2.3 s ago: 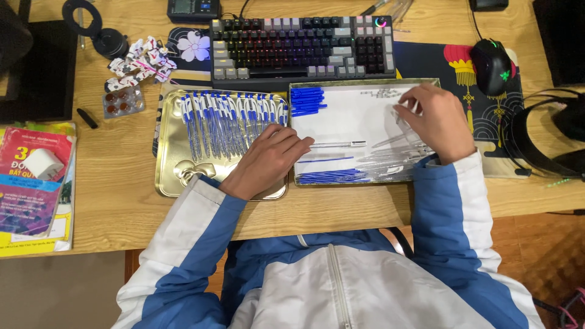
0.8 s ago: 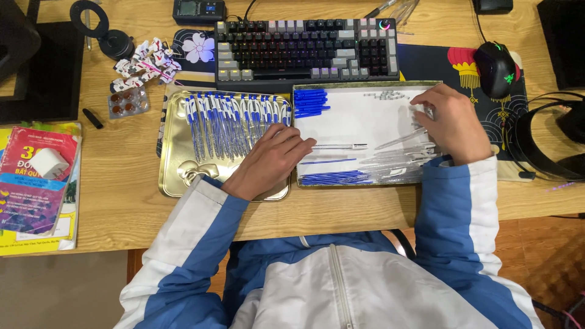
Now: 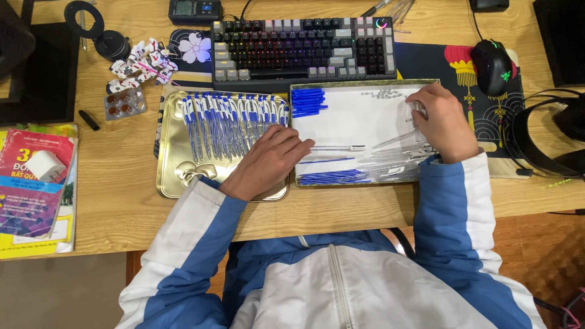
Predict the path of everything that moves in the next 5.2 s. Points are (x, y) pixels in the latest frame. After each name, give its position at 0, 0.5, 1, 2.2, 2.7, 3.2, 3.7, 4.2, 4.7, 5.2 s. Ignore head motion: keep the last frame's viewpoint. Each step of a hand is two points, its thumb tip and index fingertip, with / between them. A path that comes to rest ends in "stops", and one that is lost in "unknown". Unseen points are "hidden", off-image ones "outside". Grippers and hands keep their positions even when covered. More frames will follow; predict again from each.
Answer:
clear pen barrel with white clip: (333, 148) (333, 148) (333, 149) (333, 151) (333, 151) (333, 153) (332, 152) (341, 157) (336, 138) (338, 142)
small metal spring: hidden hidden hidden hidden hidden (394, 120) (392, 117) (354, 142) hidden hidden
right hand: (416, 113)/(408, 102) (404, 112)/(398, 106) (402, 112)/(401, 98) (390, 116)/(390, 107) (394, 112)/(389, 107) (404, 120)/(400, 112) (400, 122)/(403, 116) (354, 146)/(354, 137) (328, 153)/(327, 149) (328, 157)/(325, 150)

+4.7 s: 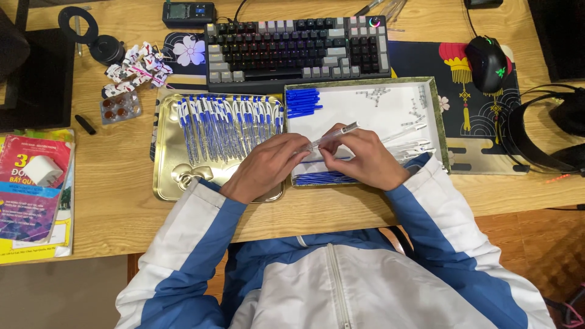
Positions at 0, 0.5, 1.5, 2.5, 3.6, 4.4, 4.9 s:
blue ink refill: (315, 161) (315, 161) (315, 161) (315, 161) (320, 164) (370, 157) (419, 132)
left hand: (305, 156)/(311, 144) (304, 157)/(311, 150) (298, 149)/(306, 142) stops
right hand: (322, 152)/(321, 149) (322, 156)/(318, 150) (362, 123)/(365, 119) (365, 123)/(366, 122) (318, 175)/(312, 164) (349, 160)/(348, 157) (384, 132)/(380, 130)

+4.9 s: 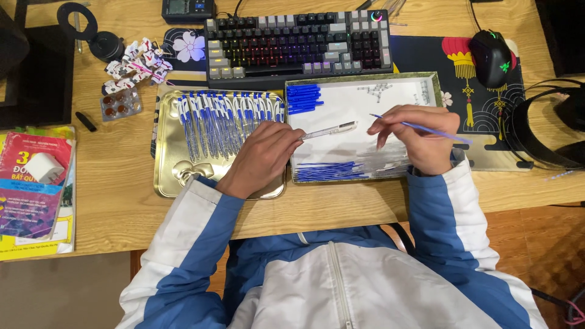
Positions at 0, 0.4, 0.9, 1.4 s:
clear pen barrel with white clip: (327, 131) (328, 134) (328, 138) (333, 142)
blue ink refill: (421, 128) (410, 129) (397, 127) (331, 142)
right hand: (386, 128)/(382, 126) (377, 130)/(372, 126) (365, 133)/(361, 129) (317, 146)/(306, 129)

